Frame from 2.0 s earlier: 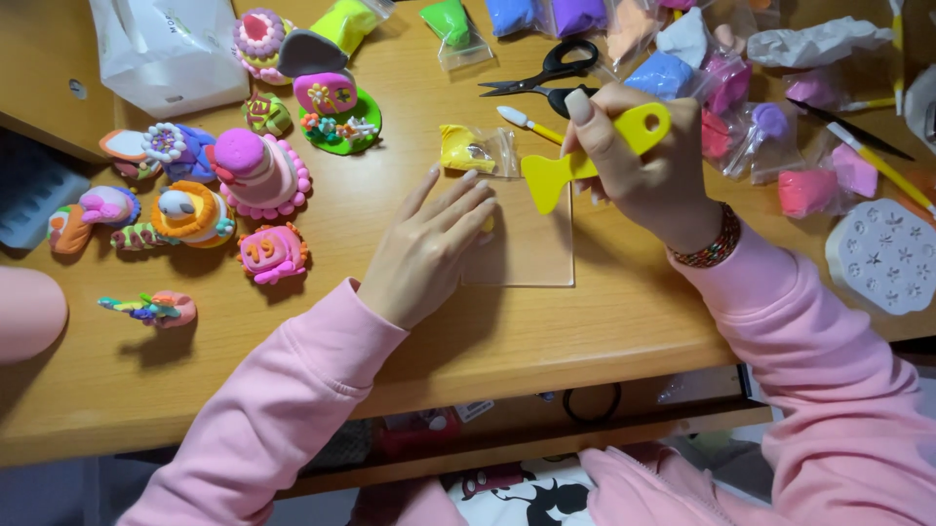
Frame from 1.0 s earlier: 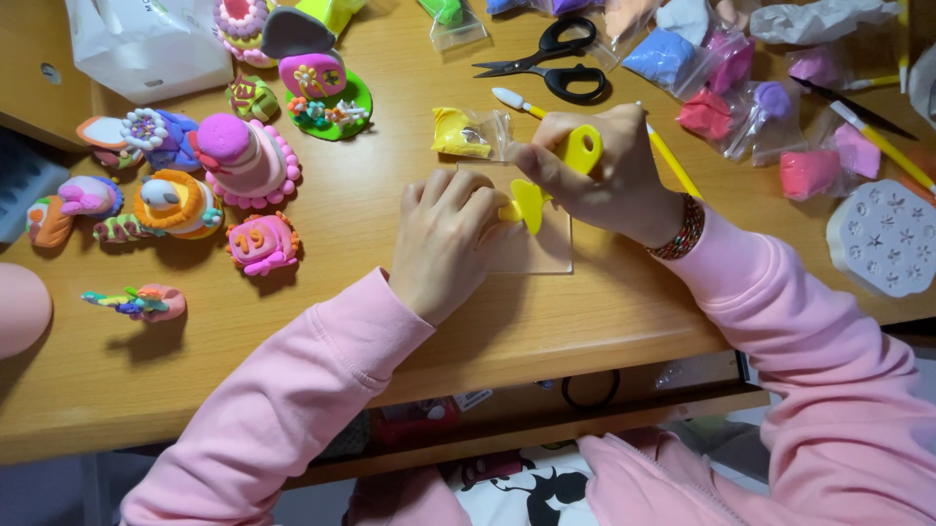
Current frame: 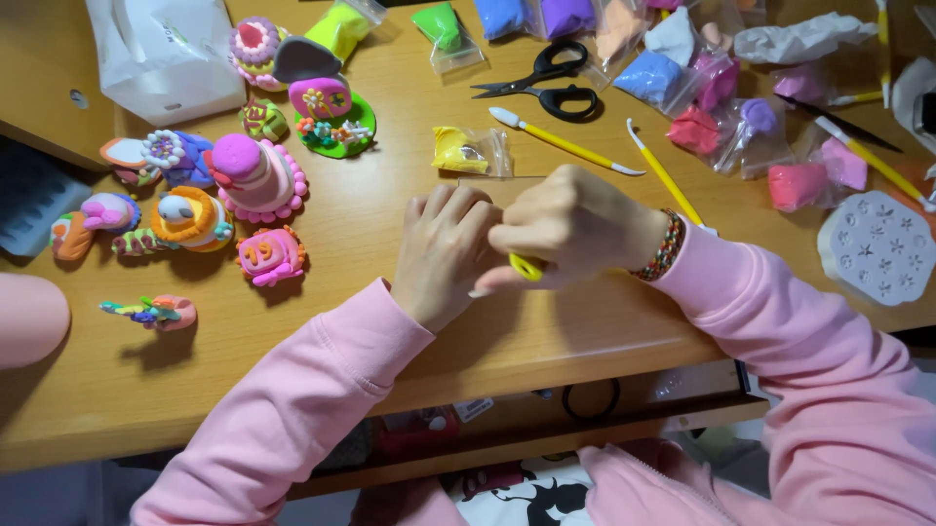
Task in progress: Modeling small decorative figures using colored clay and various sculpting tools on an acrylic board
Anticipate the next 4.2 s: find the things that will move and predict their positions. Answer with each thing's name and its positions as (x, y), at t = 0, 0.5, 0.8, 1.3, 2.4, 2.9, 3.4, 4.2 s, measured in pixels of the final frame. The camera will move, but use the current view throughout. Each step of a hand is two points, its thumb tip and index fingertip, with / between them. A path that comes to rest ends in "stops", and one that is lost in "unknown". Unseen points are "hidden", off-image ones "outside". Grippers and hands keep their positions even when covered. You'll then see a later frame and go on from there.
yellow plastic spatula: (524, 263) (540, 277) (553, 294) (594, 249) (581, 225) stops
left hand: (513, 250)/(494, 225) (484, 198)/(487, 179) (537, 253)/(530, 236) (514, 209)/(509, 209) (464, 163)/(526, 131) (379, 127)/(487, 93) (371, 127)/(480, 81) (393, 129)/(502, 93)
right hand: (482, 281)/(529, 255) (529, 339)/(528, 307) (533, 359)/(535, 316) (566, 340)/(595, 260) (505, 203)/(487, 171) (529, 220)/(487, 197) (479, 306)/(447, 253) (497, 254)/(451, 208)

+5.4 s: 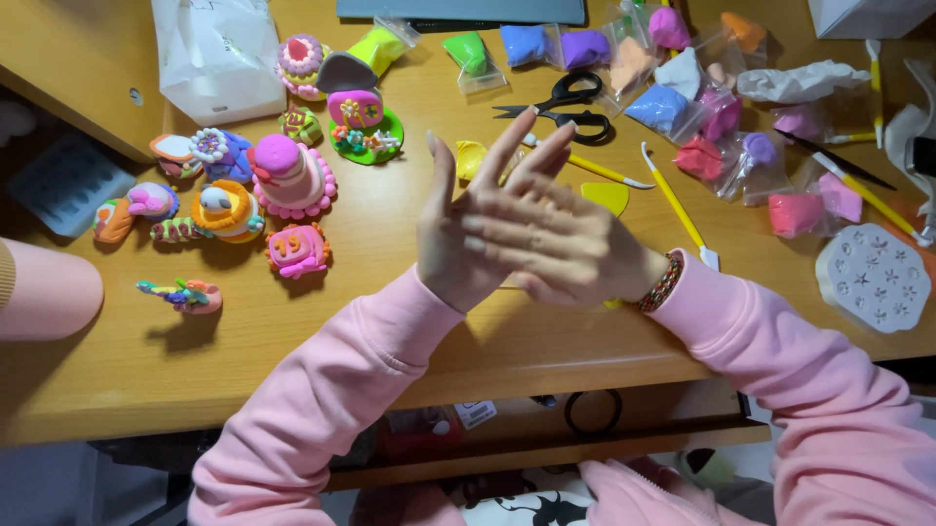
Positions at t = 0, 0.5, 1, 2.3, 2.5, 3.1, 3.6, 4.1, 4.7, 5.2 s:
left hand: (432, 140)/(534, 114) (424, 136)/(526, 102) (425, 138)/(534, 108) (422, 141)/(528, 109) (418, 136)/(520, 105) (425, 139)/(527, 107) (429, 145)/(531, 115) (472, 160)/(563, 151) (539, 203)/(534, 218) (515, 259)/(490, 266)
right hand: (520, 277)/(473, 245) (538, 262)/(497, 231) (510, 269)/(476, 242) (512, 278)/(471, 251) (541, 255)/(501, 221) (536, 250)/(501, 214) (514, 262)/(485, 231) (514, 244)/(492, 214) (545, 208)/(515, 171) (597, 372)/(594, 272)

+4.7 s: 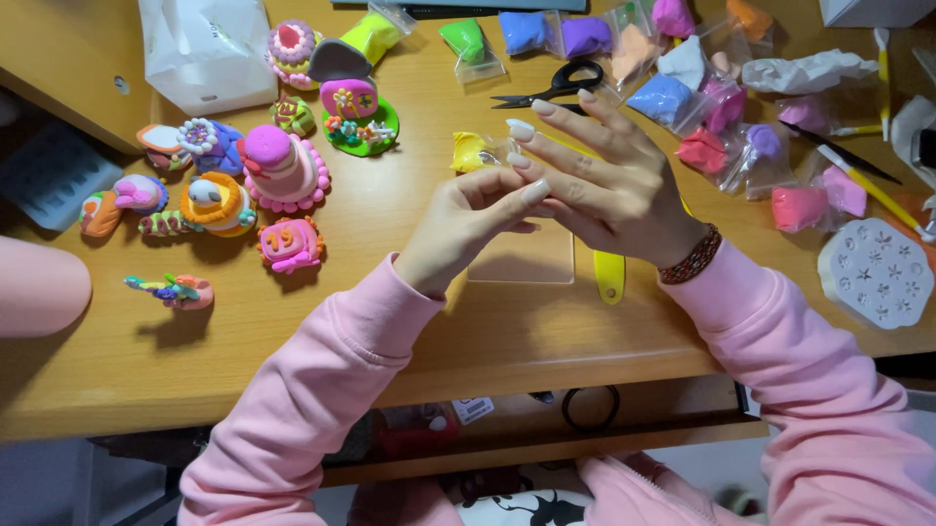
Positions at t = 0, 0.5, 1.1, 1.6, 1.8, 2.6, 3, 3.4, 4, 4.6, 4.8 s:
yellow plastic spatula: (608, 260) (608, 260) (629, 272) (557, 229) (534, 222) (504, 222) (485, 251) (545, 219) (561, 160) (555, 182) (565, 207)
left hand: (539, 191)/(533, 206) (513, 249)/(488, 256) (513, 261)/(472, 250) (492, 300)/(486, 251) (497, 305)/(487, 252) (502, 307)/(489, 253) (508, 309)/(490, 256) (508, 311)/(492, 257) (504, 312)/(488, 258) (498, 276)/(493, 242) (495, 250)/(495, 240)
right hand: (545, 196)/(515, 158) (595, 363)/(594, 262) (636, 339)/(632, 306) (591, 183)/(569, 184) (563, 171)/(544, 180) (531, 174)/(524, 189) (503, 253)/(503, 242) (628, 199)/(617, 195) (603, 82)/(581, 116) (592, 176)/(582, 181) (572, 237)/(566, 221)

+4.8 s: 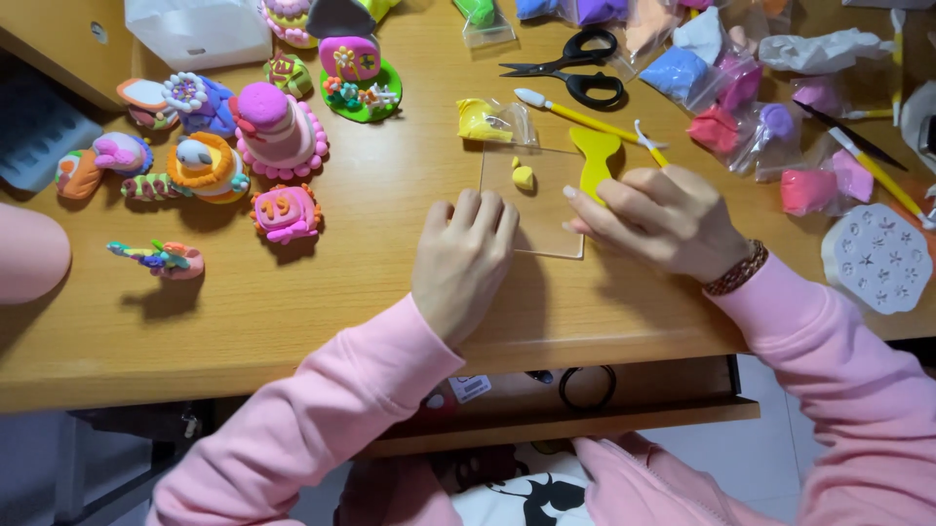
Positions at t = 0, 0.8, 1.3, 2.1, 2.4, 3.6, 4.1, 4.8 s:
small yellow clay piece: hidden hidden hidden (497, 187) (480, 191) (420, 207) (408, 204) (376, 196)
larger yellow clay lump: (522, 175) hidden hidden hidden hidden (520, 174) (525, 173) (450, 75)
yellow sculpting tool with rounded white tip: (591, 121) (603, 104) stops
yellow sculpting tool with white blade: (658, 158) (658, 158) (658, 158) (658, 158) (658, 158) (672, 171) (668, 178) hidden
left hand: (502, 226)/(502, 215) (543, 140)/(538, 114) (424, 84)/(538, 53) (432, 87)/(539, 63) (438, 93)/(542, 71) (392, 150)/(436, 142) (371, 144)/(416, 135) (327, 140)/(372, 122)
right hand: (585, 212)/(580, 196) (555, 138)/(548, 114) (501, 267)/(484, 219) (529, 217)/(495, 176) (529, 212)/(492, 172) (524, 186)/(501, 159) (519, 190)/(526, 173) (437, 97)/(434, 49)

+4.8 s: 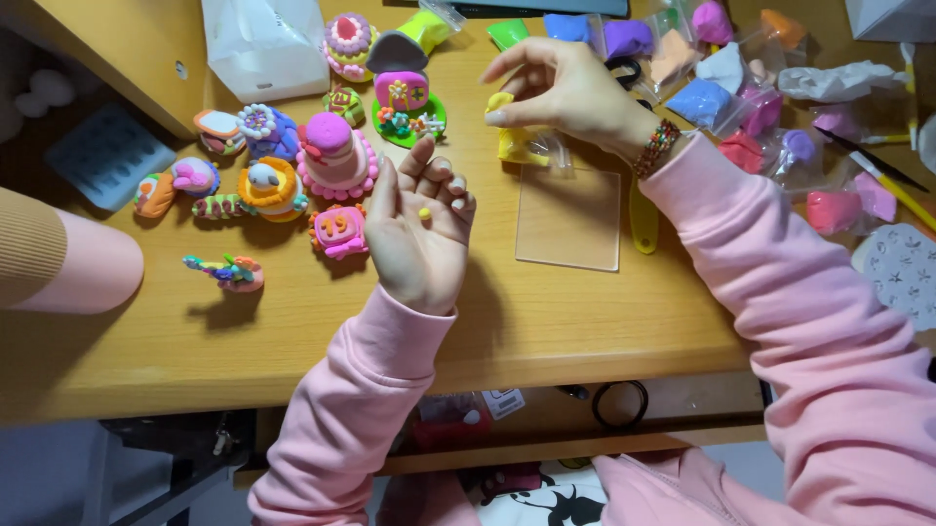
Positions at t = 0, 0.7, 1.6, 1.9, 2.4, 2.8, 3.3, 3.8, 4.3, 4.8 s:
yellow plastic spatula: (643, 212) (643, 212) (643, 212) (643, 212) (643, 212) (643, 212) (742, 276) (747, 234) (692, 215) (651, 223)
small yellow clay piece: (424, 213) (433, 213) hidden hidden hidden (600, 221) stops
left hand: (387, 161)/(428, 146) (392, 160)/(442, 141) (470, 159)/(571, 140) (475, 170)/(562, 163) (439, 174)/(475, 146) (463, 198)/(482, 167) (567, 292)/(561, 233) (588, 230)/(592, 221) (576, 248)/(570, 184) (561, 262)/(557, 189)
right hand: (487, 123)/(485, 80) (478, 99)/(471, 59) (548, 246)/(533, 208) (571, 203)/(577, 181) (571, 215)/(564, 208) (633, 294)/(641, 220) (695, 357)/(695, 335) (674, 306)/(659, 286) (625, 255)/(608, 221) (613, 266)/(595, 232)

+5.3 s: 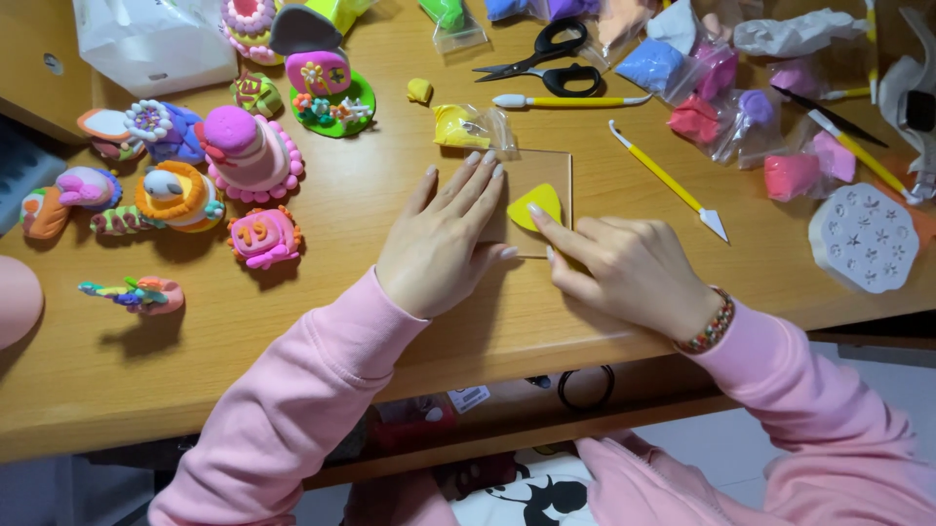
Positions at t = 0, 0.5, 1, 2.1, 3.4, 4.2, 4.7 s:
yellow plastic spatula: (556, 237) (575, 224) (553, 239) (573, 257) (586, 267) (591, 270) (622, 251)
right hand: (555, 255)/(534, 221) (583, 244)/(560, 208) (560, 257)/(538, 224) (573, 270)/(552, 237) (580, 272)/(559, 240) (581, 272)/(558, 241) (601, 256)/(574, 220)

